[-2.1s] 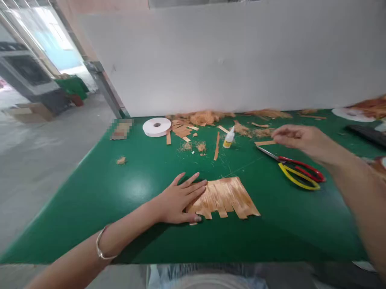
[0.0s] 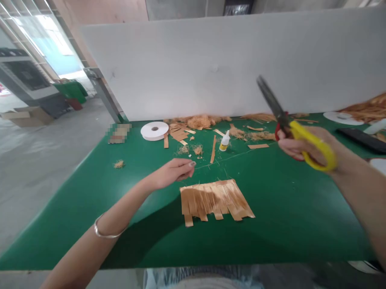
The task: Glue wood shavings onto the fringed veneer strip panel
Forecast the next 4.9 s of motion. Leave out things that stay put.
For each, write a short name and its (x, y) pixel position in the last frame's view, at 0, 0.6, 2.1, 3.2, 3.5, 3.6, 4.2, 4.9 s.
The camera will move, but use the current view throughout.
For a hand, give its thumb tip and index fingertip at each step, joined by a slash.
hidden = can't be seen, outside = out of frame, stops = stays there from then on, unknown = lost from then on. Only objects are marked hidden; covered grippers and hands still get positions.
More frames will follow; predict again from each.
scissors with red and yellow handles: (262, 172) (239, 185) (230, 191) (231, 191) (231, 191) (232, 191) (242, 184) (233, 187)
left hand: (196, 164)/(190, 178) (185, 139)/(180, 155) (186, 77)/(175, 103) (171, 125)/(174, 120) (168, 125)/(173, 120) (171, 127)/(177, 123) (176, 126)/(180, 120) (175, 119)/(181, 117)

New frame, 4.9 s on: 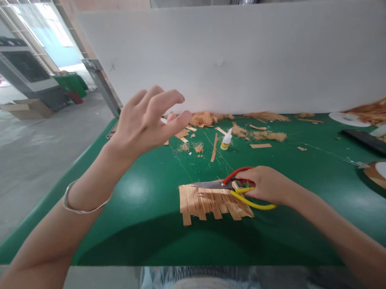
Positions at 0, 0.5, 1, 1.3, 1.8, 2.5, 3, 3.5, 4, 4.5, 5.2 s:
scissors with red and yellow handles: (235, 187) (230, 186) (236, 181) (232, 182) (228, 184) (232, 185) (232, 185) (232, 185) (264, 170) (274, 164) (274, 164)
left hand: (176, 114)/(183, 112) (171, 115)/(178, 111) (171, 120)/(171, 117) (170, 117)/(168, 114) (174, 121)/(167, 121) (172, 134)/(157, 143) (195, 130)/(176, 147) (195, 130)/(175, 148) (185, 131)/(172, 148) (196, 147)/(187, 161) (207, 172)/(217, 181)
right hand: (244, 189)/(242, 189) (239, 187)/(236, 186) (247, 184)/(240, 181) (242, 185)/(240, 183) (239, 185)/(236, 183) (238, 186)/(234, 181) (240, 186)/(235, 181) (239, 186)/(235, 184) (268, 173)/(267, 174) (286, 152)/(285, 146) (223, 157)/(217, 166)

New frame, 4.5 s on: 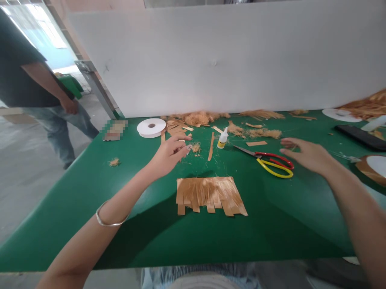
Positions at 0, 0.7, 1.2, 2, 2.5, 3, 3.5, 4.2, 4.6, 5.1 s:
tuft of thin tan fibers: hidden hidden hidden hidden hidden (192, 151) (232, 144) (269, 155) (296, 163) (296, 163)
left hand: (191, 147)/(182, 160) (202, 171)/(212, 180) (171, 154)/(177, 157) (164, 150)/(162, 150) (207, 146)/(207, 126) (194, 152)/(178, 162) (183, 149)/(187, 148) (183, 181)/(184, 182) stops
right hand: (280, 149)/(280, 143) (218, 155)/(212, 165) (213, 164)/(219, 177) (254, 127)/(258, 137) (204, 144)/(199, 142) (216, 142)/(215, 137) (237, 134)/(244, 149) (284, 148)/(278, 144) (196, 179)/(193, 183) (201, 177)/(195, 182)

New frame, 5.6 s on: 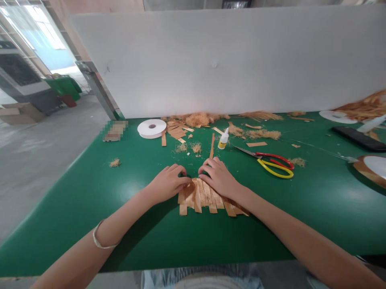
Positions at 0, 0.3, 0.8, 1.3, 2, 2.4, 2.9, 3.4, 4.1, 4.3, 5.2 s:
right hand: (199, 175)/(201, 176) (199, 174)/(202, 177) (201, 173)/(203, 178) (202, 172)/(205, 177) (202, 171)/(205, 176) (204, 170)/(201, 175) (194, 179)/(198, 182) (198, 173)/(200, 177) (200, 173)/(200, 178) (202, 172)/(204, 177) (194, 188)/(194, 193)

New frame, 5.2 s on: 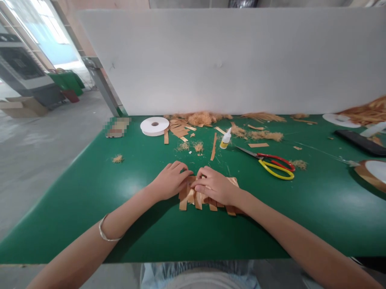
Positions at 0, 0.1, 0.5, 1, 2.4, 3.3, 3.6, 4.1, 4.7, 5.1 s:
left hand: (188, 179)/(192, 174) (189, 181)/(191, 175) (188, 180)/(190, 176) (191, 183)/(190, 182) (192, 185)/(193, 181) (198, 182)/(193, 170) stops
right hand: (196, 185)/(196, 190) (195, 187)/(196, 192) (196, 189)/(197, 194) (200, 189)/(208, 193) (201, 183)/(200, 185) (202, 176)/(201, 181) (207, 170)/(207, 176) (208, 172)/(203, 171) (204, 176)/(204, 181) (208, 166)/(209, 171)

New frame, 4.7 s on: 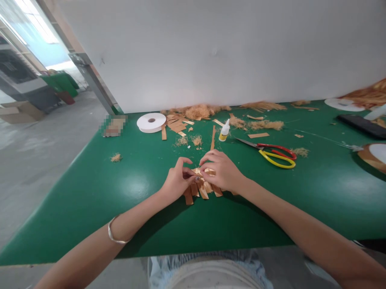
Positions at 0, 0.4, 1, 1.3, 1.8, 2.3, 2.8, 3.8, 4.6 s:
right hand: (202, 170)/(203, 175) (206, 159)/(207, 164) (211, 152)/(212, 141) (238, 131)/(204, 153) (207, 171)/(201, 141) (230, 142)/(200, 157) (210, 160)/(220, 170) (223, 145)/(204, 158) (212, 160)/(212, 132)

